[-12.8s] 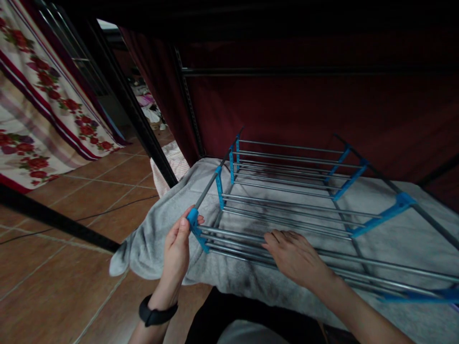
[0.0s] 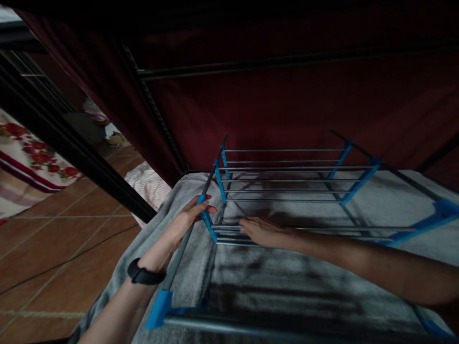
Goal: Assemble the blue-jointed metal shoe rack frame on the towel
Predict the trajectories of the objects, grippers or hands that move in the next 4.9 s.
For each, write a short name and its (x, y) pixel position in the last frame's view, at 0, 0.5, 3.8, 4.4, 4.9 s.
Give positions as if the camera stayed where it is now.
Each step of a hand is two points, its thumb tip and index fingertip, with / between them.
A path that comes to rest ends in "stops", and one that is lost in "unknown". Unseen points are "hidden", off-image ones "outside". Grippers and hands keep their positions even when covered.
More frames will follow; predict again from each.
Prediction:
gray metal rod: (305, 229) (305, 227) (317, 229) (309, 229) (309, 231)
right hand: (242, 231)/(245, 233) (239, 227)/(244, 230) (262, 250)/(267, 234) (259, 253)/(266, 241) (257, 257)/(266, 243)

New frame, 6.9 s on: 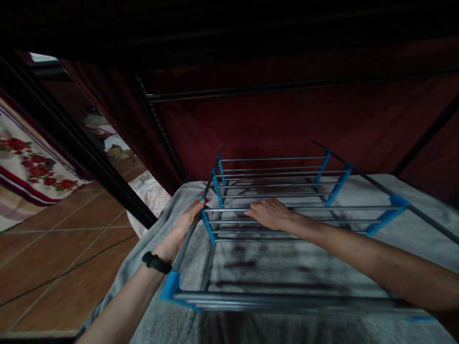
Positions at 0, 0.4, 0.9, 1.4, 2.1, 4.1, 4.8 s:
gray metal rod: (296, 208) (296, 208) (296, 208) (296, 207) (295, 208) (280, 206) (280, 206)
right hand: (247, 212)/(255, 213) (247, 211)/(255, 215) (246, 211)/(255, 216) (246, 211)/(254, 215) (251, 213)/(255, 213) (256, 211)/(259, 209) (258, 209)/(259, 209)

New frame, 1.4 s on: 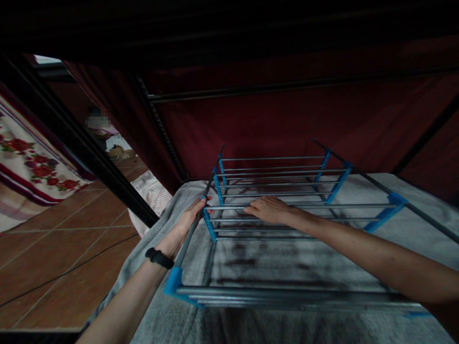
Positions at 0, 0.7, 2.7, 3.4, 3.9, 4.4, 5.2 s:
gray metal rod: (296, 205) (295, 206) (280, 205) (280, 205) (282, 205) (284, 205) (297, 208)
right hand: (246, 210)/(254, 213) (252, 212)/(255, 212) (257, 210)/(259, 207) (258, 208)/(259, 208) (256, 209)/(260, 209) (265, 211)/(264, 208) (269, 213)/(266, 210)

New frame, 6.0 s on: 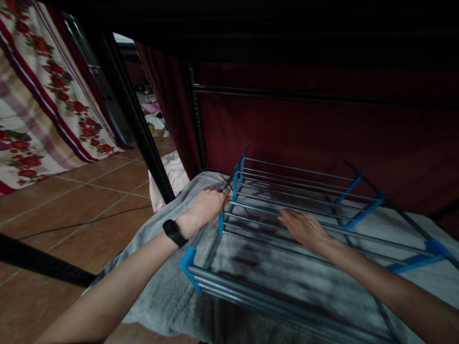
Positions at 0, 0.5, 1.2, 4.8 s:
metal shoe rack frame with blue joints: (294, 226) (295, 226) (296, 231) (347, 249)
gray metal rod: (312, 223) (314, 223) (311, 221) (300, 235)
right hand: (281, 219)/(283, 221) (280, 219)/(280, 217) (280, 218)/(281, 219) (320, 316)/(320, 304)

